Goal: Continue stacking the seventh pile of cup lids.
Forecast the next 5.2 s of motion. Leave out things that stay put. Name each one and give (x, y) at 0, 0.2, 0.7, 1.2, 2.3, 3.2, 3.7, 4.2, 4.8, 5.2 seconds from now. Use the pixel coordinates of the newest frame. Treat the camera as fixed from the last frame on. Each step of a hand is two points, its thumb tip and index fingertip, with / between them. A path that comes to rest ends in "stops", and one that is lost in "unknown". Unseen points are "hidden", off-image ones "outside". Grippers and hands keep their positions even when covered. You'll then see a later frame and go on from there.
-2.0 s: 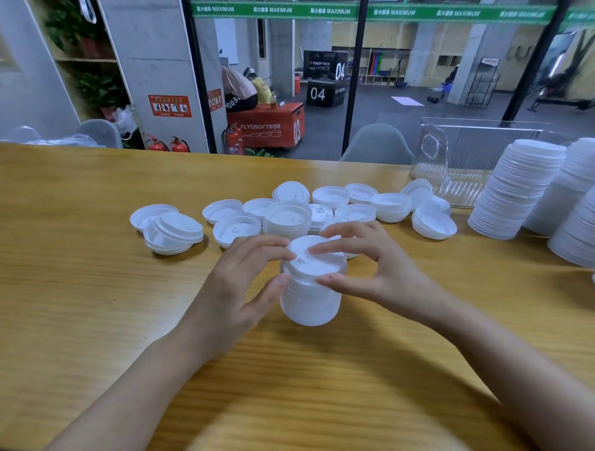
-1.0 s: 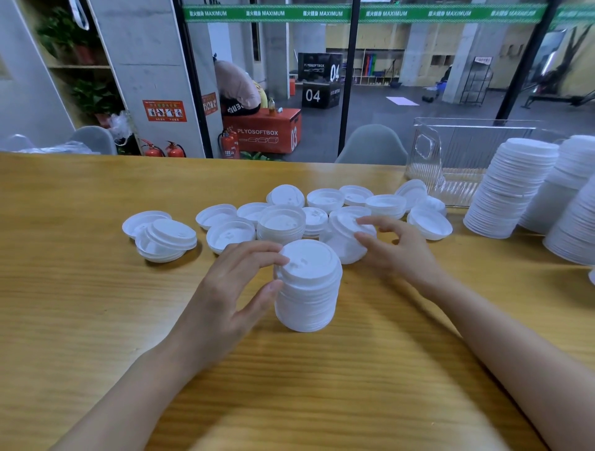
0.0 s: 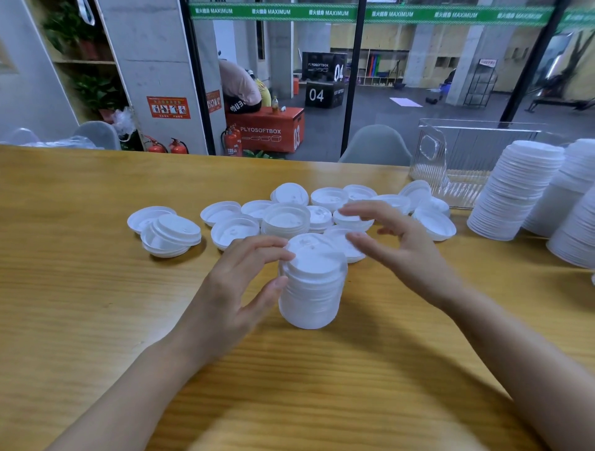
white cup lid: (346, 245) (346, 245) (358, 237) (361, 256) (315, 246) (315, 254) (315, 254) hidden hidden hidden
white cup lid: hidden hidden hidden (366, 265) (366, 265) (360, 261) (332, 226) (317, 246) stops
left hand: (284, 274)/(292, 254) (283, 275)/(293, 254) (283, 275)/(293, 254) (284, 276)/(294, 254) (283, 273)/(289, 246) (281, 273)/(291, 249) (278, 272)/(278, 230) (282, 273)/(290, 245) stops
right hand: (352, 236)/(339, 214) (354, 255)/(354, 238) (374, 228)/(371, 220) (364, 275)/(361, 247) (329, 269)/(318, 245) (359, 276)/(355, 249) (347, 249)/(337, 223) (329, 277)/(318, 244) (373, 224)/(374, 212) (362, 223)/(361, 216)

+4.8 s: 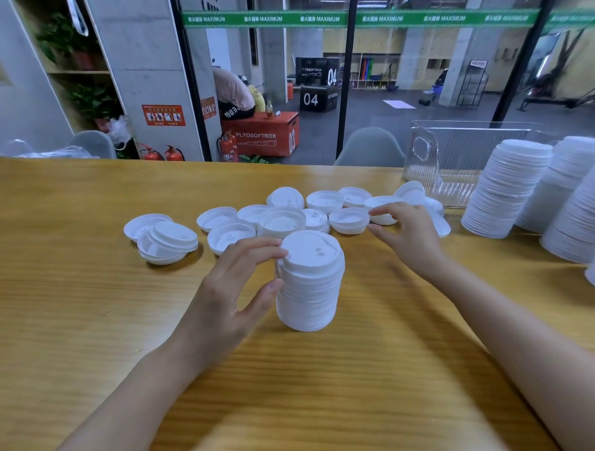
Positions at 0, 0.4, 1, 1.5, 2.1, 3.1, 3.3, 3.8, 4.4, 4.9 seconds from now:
white cup lid: (350, 220) (348, 219) (372, 265) (370, 258) (311, 242) (311, 248) (311, 248) hidden hidden hidden
white cup lid: hidden hidden hidden (369, 277) (369, 277) (371, 269) (370, 267) (315, 233) (311, 244) (310, 246)
left hand: (277, 276)/(286, 250) (276, 277)/(285, 251) (277, 277)/(286, 251) (277, 278)/(286, 251) (271, 272)/(275, 234) (273, 274)/(284, 247) (274, 274)/(285, 246) (272, 275)/(275, 233) (273, 274)/(280, 242) (261, 264)/(264, 245)
right hand: (367, 226)/(368, 214) (357, 225)/(356, 218) (385, 246)/(381, 242) (373, 273)/(369, 251) (320, 260)/(316, 233) (374, 292)/(363, 255) (369, 288)/(363, 256) (325, 261)/(314, 227) (319, 278)/(304, 240) (317, 293)/(323, 218)

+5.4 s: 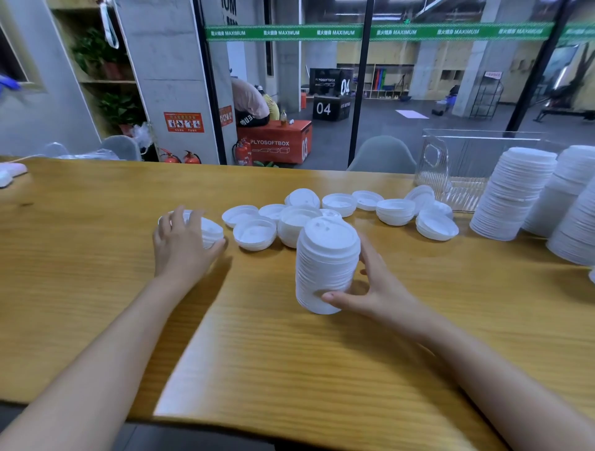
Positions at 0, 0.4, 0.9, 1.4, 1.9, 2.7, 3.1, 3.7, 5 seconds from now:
white cup lid: (206, 230) (213, 229) (215, 212) (322, 223) (332, 230) (332, 230) (332, 230) (332, 230) hidden
white cup lid: (255, 233) (255, 233) (255, 233) (255, 233) (255, 233) (244, 241) (255, 239) (253, 251) (333, 224)
left hand: (221, 238)/(200, 214) (216, 239)/(202, 219) (223, 222)/(208, 205) (320, 247)/(314, 215) (331, 260)/(327, 223) (260, 251)/(244, 216) (246, 224)/(231, 209) (264, 272)/(252, 239) (337, 248)/(330, 216)
right hand: (320, 297)/(337, 224) (327, 299)/(342, 222) (331, 298)/(351, 217) (361, 259)/(362, 214) (359, 259)/(354, 223) (355, 263)/(353, 223) (354, 264)/(354, 222) (354, 265)/(351, 223) (363, 254)/(368, 212)

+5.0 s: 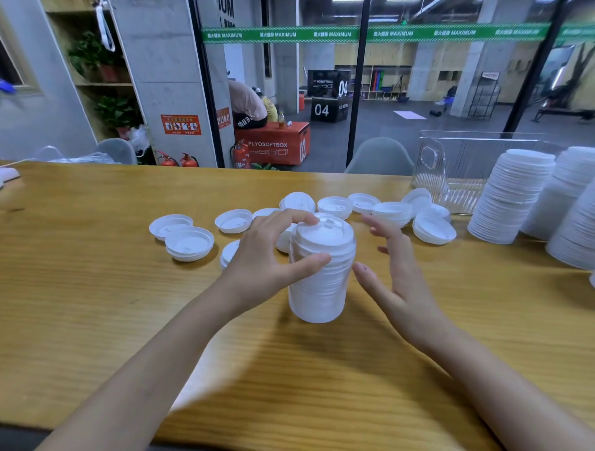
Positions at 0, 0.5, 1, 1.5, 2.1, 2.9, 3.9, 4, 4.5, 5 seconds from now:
white cup lid: (232, 255) (232, 255) (244, 255) (249, 231) (322, 227) (324, 231) (324, 231) (324, 231) hidden hidden
white cup lid: hidden hidden hidden (249, 262) (249, 262) (249, 262) (272, 212) (298, 208) (324, 224) (322, 226)
left hand: (328, 257)/(321, 224) (317, 258)/(309, 216) (258, 273)/(242, 245) (257, 248)/(246, 227) (326, 251)/(320, 220) (262, 256)/(255, 232) (273, 230)/(269, 209) (296, 228)/(294, 203) (326, 248)/(325, 217) (272, 227)/(275, 212)
right hand: (355, 263)/(361, 219) (349, 270)/(351, 225) (349, 271)/(351, 226) (350, 270)/(350, 226) (352, 267)/(352, 225) (351, 269)/(350, 227) (353, 266)/(353, 226) (353, 265)/(355, 224) (353, 265)/(356, 222) (352, 266)/(353, 226)

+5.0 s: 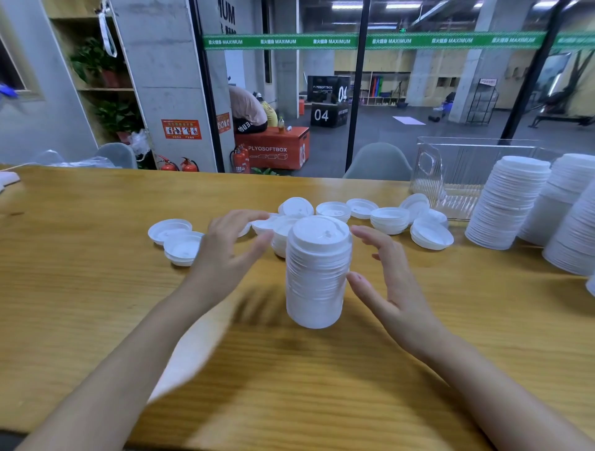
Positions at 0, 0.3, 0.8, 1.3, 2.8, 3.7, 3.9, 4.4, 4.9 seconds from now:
white cup lid: (184, 248) (188, 243) (243, 254) (246, 265) (321, 229) (319, 228) (319, 228) hidden hidden
white cup lid: hidden hidden hidden hidden hidden (250, 271) (251, 268) (309, 211) (322, 224)
left hand: (270, 232)/(273, 218) (219, 266)/(213, 255) (242, 247)/(239, 229) (254, 281)/(246, 248) (325, 253)/(325, 223) (263, 289)/(250, 253) (266, 283)/(249, 256) (309, 231)/(301, 201) (327, 248)/(319, 211)
right hand: (349, 272)/(349, 232) (347, 273)/(348, 233) (347, 275)/(348, 233) (347, 274)/(347, 233) (349, 272)/(352, 224) (348, 274)/(352, 227) (347, 275)/(351, 229) (351, 270)/(360, 225) (350, 271)/(358, 225)

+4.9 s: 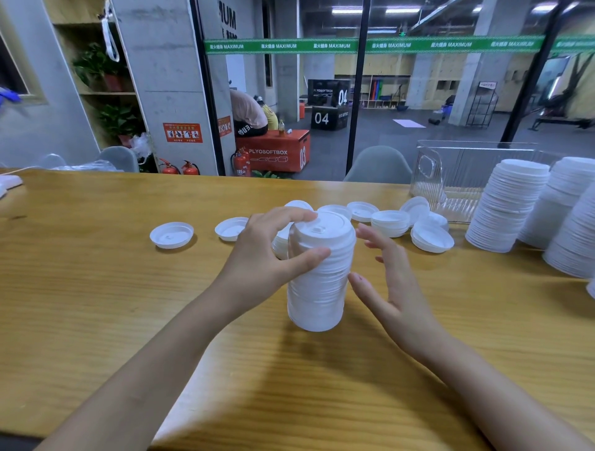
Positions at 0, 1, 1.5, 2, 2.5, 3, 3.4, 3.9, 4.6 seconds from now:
stack of white cup lids: (319, 273) (319, 272) (319, 273) (319, 273) (319, 271) (319, 271) (320, 268) (402, 259) (411, 259)
white cup lid: (172, 235) (211, 244) (237, 263) (254, 220) (321, 218) (322, 224) (322, 223) (408, 215) (418, 215)
left hand: (328, 251)/(320, 215) (223, 238)/(230, 235) (247, 279)/(226, 245) (260, 237)/(250, 218) (320, 238)/(318, 209) (305, 279)/(290, 215) (309, 326)/(302, 267) (387, 309)/(375, 259) (300, 265)/(297, 235)
right hand: (351, 274)/(359, 228) (349, 276)/(352, 231) (350, 276)/(352, 233) (350, 274)/(352, 231) (351, 274)/(353, 231) (342, 294)/(351, 235) (316, 329)/(325, 261) (394, 317)/(400, 257) (415, 310)/(422, 242)

